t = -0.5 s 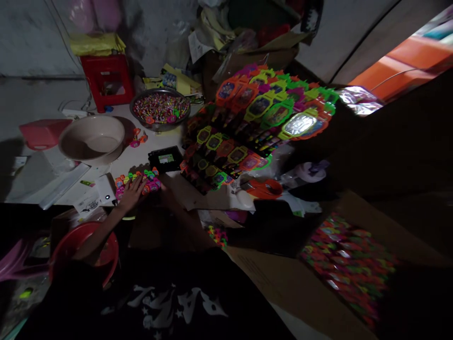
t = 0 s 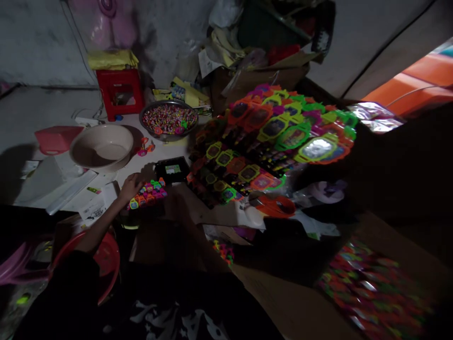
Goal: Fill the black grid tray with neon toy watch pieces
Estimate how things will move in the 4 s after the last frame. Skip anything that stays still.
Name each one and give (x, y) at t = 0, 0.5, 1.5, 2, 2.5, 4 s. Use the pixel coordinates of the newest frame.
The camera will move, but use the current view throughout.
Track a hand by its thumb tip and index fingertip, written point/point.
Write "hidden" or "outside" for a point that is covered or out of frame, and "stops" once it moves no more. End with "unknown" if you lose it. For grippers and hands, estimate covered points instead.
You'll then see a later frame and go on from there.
black grid tray with neon watch pieces: (149, 195) (159, 194) stops
bunch of orange and pink watch pieces: (146, 147) (149, 145) (157, 160) (145, 166) (146, 225) (125, 222)
left hand: (144, 181)/(143, 175) (154, 150)/(143, 145) (154, 166)/(156, 165) (151, 172)/(149, 167) (154, 226)/(153, 219) (133, 219)/(130, 216)

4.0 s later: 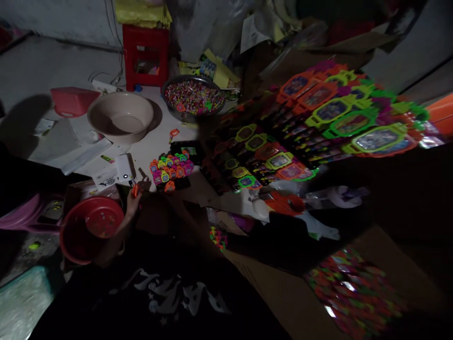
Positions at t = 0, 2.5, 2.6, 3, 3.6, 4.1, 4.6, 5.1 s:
bunch of orange and pink watch pieces: (136, 191) hidden hidden (154, 223) (155, 184) (157, 183) hidden hidden
right hand: (162, 193)/(164, 193) (164, 188)/(165, 187) (163, 189)/(164, 187) (163, 189)/(161, 185) (163, 188)/(161, 187) (163, 188)/(160, 186) (161, 186)/(159, 185) (161, 187)/(157, 181)

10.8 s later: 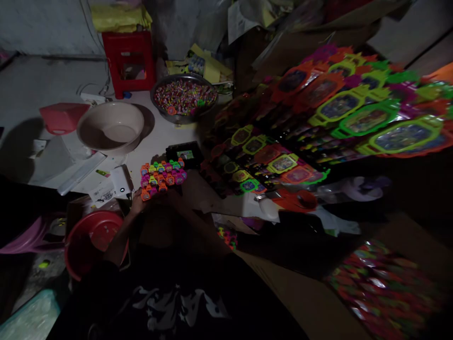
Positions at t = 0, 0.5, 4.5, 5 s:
right hand: (157, 200)/(156, 195) (155, 201)/(154, 193) (153, 224)/(154, 224) unknown

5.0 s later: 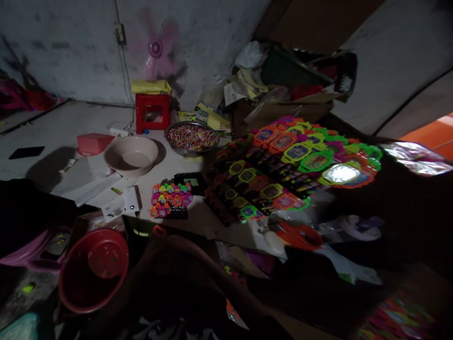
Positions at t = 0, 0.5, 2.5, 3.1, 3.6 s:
orange toy watch piece: (159, 230) (140, 244) (153, 235) (186, 209) (185, 207)
left hand: (169, 245)/(167, 239) (155, 255)/(150, 251) (159, 245)/(157, 242) (169, 235)/(165, 236) (169, 231)/(165, 220)

